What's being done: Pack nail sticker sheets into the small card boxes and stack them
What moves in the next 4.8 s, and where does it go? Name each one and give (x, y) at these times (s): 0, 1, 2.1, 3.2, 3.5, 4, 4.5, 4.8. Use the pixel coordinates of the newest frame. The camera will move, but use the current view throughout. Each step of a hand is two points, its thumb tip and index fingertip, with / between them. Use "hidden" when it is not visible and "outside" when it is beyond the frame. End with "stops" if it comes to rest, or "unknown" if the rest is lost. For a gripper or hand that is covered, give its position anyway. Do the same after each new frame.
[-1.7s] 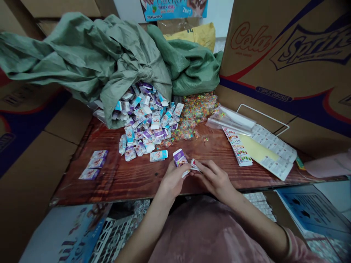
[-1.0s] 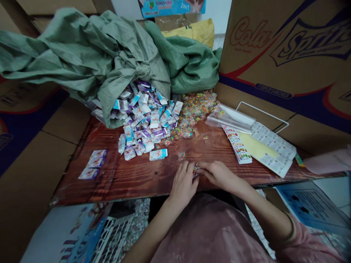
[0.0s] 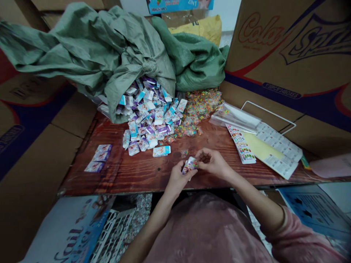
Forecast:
purple and white card box: (189, 166) (191, 168) (190, 168) (193, 171) (190, 175) (192, 175) (177, 167) (153, 168)
nail sticker sheet: (242, 145) (242, 145) (242, 145) (242, 145) (242, 145) (242, 145) (242, 145) (237, 137)
left hand: (197, 170)/(192, 166) (201, 173)/(195, 171) (198, 171)/(197, 167) (194, 165)/(193, 166) (191, 165)/(189, 165) (193, 169)/(190, 165) (176, 163)/(175, 158) (152, 161)/(148, 157)
right hand: (196, 164)/(196, 161) (195, 165)/(192, 157) (196, 166)/(192, 154) (194, 166)/(193, 164) (194, 170)/(190, 165) (196, 169)/(191, 167) (209, 153)/(207, 145) (236, 141)/(242, 134)

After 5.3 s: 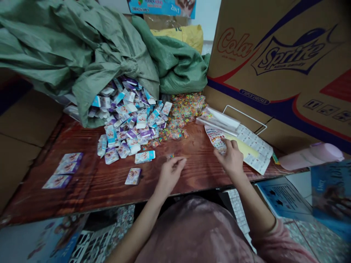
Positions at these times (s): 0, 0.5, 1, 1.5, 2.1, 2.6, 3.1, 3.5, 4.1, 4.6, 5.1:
nail sticker sheet: (217, 140) (199, 157) (194, 172) (195, 175) (187, 174) (181, 173) (176, 171) (182, 167) stops
left hand: (186, 160)/(186, 159) (200, 161)/(203, 159) (197, 165)/(197, 167) (196, 168)/(195, 170) (190, 170)/(185, 167) (184, 170)/(180, 161) (179, 168)/(176, 159) (158, 153)/(158, 149) (144, 132)/(143, 126) (152, 127)/(146, 123) (146, 129)/(135, 115)
right hand: (216, 148)/(221, 139) (202, 163)/(204, 146) (207, 155)/(203, 151) (202, 162)/(196, 160) (193, 170)/(187, 164) (186, 171)/(183, 166) (184, 178)/(176, 169) (186, 170)/(182, 168) (186, 166)/(183, 165) stops

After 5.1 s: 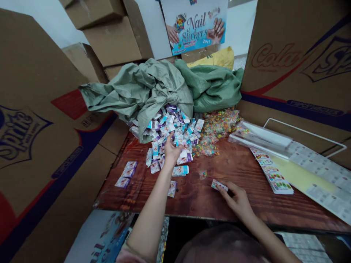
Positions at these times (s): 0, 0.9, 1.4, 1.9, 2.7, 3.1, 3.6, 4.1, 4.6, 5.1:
purple and white card box: hidden (206, 184) (206, 203) (200, 193) (203, 193) (205, 193) (205, 196) (205, 197) (206, 197) (203, 195)
nail sticker sheet: (219, 186) (221, 184) (216, 200) hidden hidden hidden hidden hidden hidden hidden
left hand: (183, 145)/(174, 133) (210, 190)/(201, 180) (212, 199)/(207, 187) (203, 192)/(202, 191) (210, 193)/(206, 190) (211, 192)/(207, 190) (205, 186)/(207, 186) (206, 186)/(206, 187) (208, 190)/(208, 187) (210, 197)/(205, 182)
right hand: (219, 188)/(215, 184) (221, 185)/(217, 180) (217, 199)/(213, 198) (207, 174)/(203, 175) (210, 192)/(200, 187) (212, 191)/(203, 176) (212, 191)/(207, 176) (209, 193)/(205, 190) (210, 190)/(208, 189) (207, 194)/(202, 189)

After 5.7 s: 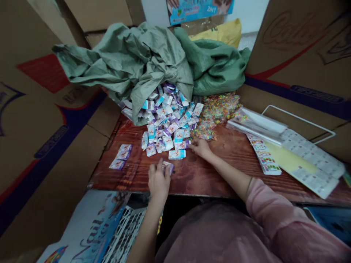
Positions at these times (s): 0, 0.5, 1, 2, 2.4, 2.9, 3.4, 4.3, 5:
purple and white card box: (183, 145) (198, 161) (206, 161) (214, 156) (215, 159) (209, 159) (202, 160) (207, 170) (204, 166)
nail sticker sheet: (264, 155) (264, 155) (259, 146) (229, 165) (221, 178) (220, 175) (213, 169) hidden hidden
left hand: (167, 165)/(161, 159) (200, 161)/(199, 152) (215, 163)/(210, 159) (229, 164)/(221, 157) (228, 167)/(221, 161) (224, 167)/(214, 159) (214, 166)/(209, 161) (211, 169)/(207, 171) (210, 167)/(207, 167)
right hand: (188, 144)/(189, 146) (239, 146)/(242, 144) (259, 152)/(262, 148) (236, 162)/(231, 161) (228, 173)/(224, 161) (222, 178)/(221, 163) (221, 181)/(216, 167) (214, 141)/(214, 140) (211, 162)/(209, 162)

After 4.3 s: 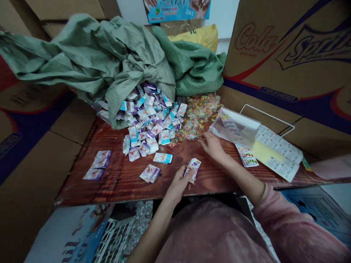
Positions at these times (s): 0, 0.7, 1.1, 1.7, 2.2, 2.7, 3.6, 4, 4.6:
purple and white card box: (192, 170) (189, 166) (187, 167) (189, 168) (190, 170) (192, 170) (183, 177) (160, 180) (164, 177)
blue and white card box: (163, 158) (163, 158) (163, 158) (163, 158) (163, 158) (163, 158) (163, 158) (162, 159) (179, 168)
left hand: (196, 169)/(193, 171) (195, 167)/(193, 167) (196, 170)/(193, 169) (195, 168)/(193, 167) (189, 162)/(193, 168) (191, 162)/(192, 168) (186, 166)/(189, 170) (163, 178)/(163, 170) (181, 170)/(181, 163)
right hand: (199, 141)/(199, 140) (196, 161)/(194, 162) (194, 164)/(191, 165) (196, 166)/(187, 165) (197, 168)/(186, 159) (194, 165)/(193, 165) (191, 174)/(185, 169) (168, 164)/(168, 160) (200, 158)/(199, 153)

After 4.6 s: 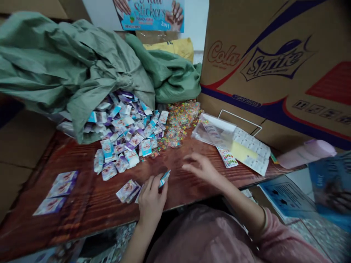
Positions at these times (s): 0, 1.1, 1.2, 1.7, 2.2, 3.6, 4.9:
blue and white card box: (164, 179) (186, 170) (185, 167) (180, 175) (179, 173) (171, 175) (169, 183)
nail sticker sheet: (227, 156) (201, 156) (192, 157) (192, 180) (191, 182) (189, 178) (184, 180)
left hand: (165, 181)/(165, 174) (199, 168)/(195, 168) (199, 167)/(193, 166) (194, 178)/(188, 175) (193, 175)/(187, 173) (188, 176)/(181, 175) (180, 177)/(178, 178)
right hand: (184, 166)/(183, 161) (206, 181)/(205, 180) (197, 192)/(197, 189) (193, 179)/(190, 163) (201, 163)/(196, 159) (190, 180)/(184, 173) (190, 183)/(181, 178)

